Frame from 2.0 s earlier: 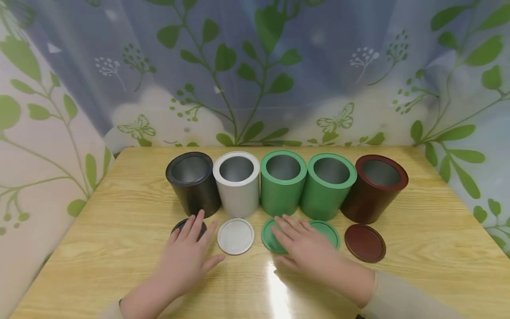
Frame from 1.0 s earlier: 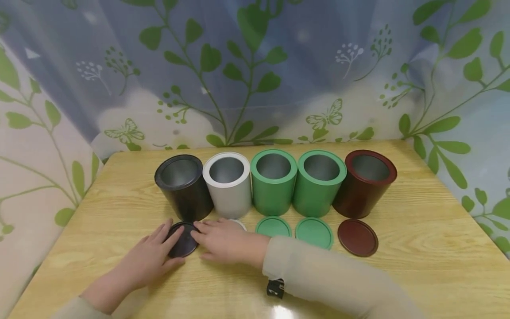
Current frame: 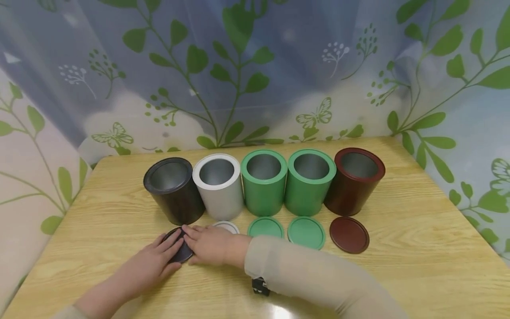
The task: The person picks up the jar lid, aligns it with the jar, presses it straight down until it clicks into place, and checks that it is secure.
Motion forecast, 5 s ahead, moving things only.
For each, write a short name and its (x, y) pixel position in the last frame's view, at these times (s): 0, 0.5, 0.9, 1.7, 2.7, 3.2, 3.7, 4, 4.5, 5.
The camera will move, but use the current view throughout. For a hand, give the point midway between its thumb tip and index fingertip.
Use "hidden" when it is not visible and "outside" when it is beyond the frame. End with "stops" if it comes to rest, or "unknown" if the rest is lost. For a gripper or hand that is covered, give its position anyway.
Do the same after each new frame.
black round lid: (178, 245) (175, 242) (172, 238) (168, 228) (166, 203) (166, 193) (169, 181) (169, 178) stops
left hand: (186, 247) (185, 244) (184, 241) (180, 233) (178, 210) (178, 199) (176, 189) (176, 185) (176, 180) unknown

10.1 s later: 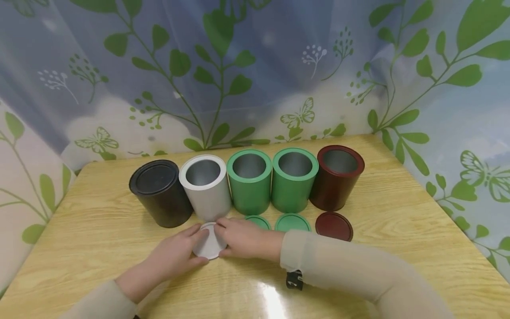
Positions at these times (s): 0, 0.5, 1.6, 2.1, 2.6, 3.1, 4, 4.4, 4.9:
white round lid: (210, 241) (208, 237) (202, 211) (200, 193) (202, 182) (202, 175) stops
left hand: (211, 240) (210, 241) (205, 221) (206, 203) (205, 193) (205, 185) (205, 181) stops
right hand: (219, 237) (218, 234) (216, 215) (214, 198) (212, 187) (212, 180) stops

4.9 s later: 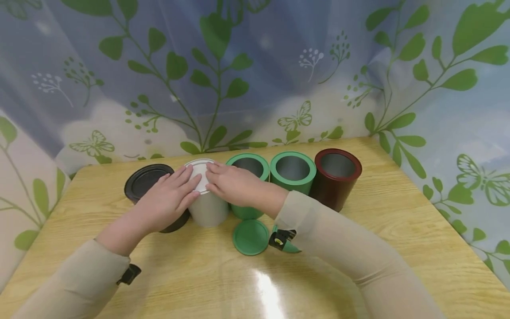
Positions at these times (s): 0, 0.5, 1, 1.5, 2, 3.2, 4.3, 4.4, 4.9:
left hand: (203, 184) (206, 178) (205, 180) (199, 184) (198, 186) (205, 196) (231, 233) (234, 234) (245, 241)

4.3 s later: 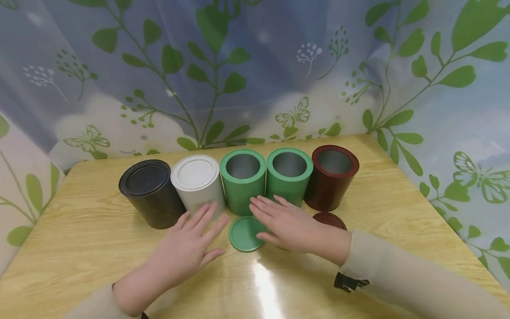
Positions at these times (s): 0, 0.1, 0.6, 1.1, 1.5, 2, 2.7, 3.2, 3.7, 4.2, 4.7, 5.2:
green round lid: (247, 234) (247, 234) (247, 234) (247, 234) (247, 235) (247, 236) (247, 226) (246, 217) (243, 203) (243, 189) (243, 174) (243, 167)
left hand: (227, 230) (230, 231) (242, 238) (245, 238) (247, 239) (248, 239) (246, 233) (245, 224) (243, 211) (243, 198) (242, 183) (242, 173)
right hand: (254, 219) (255, 221) (257, 228) (256, 231) (254, 233) (254, 234) (255, 226) (256, 219) (255, 206) (256, 193) (253, 179) (251, 171)

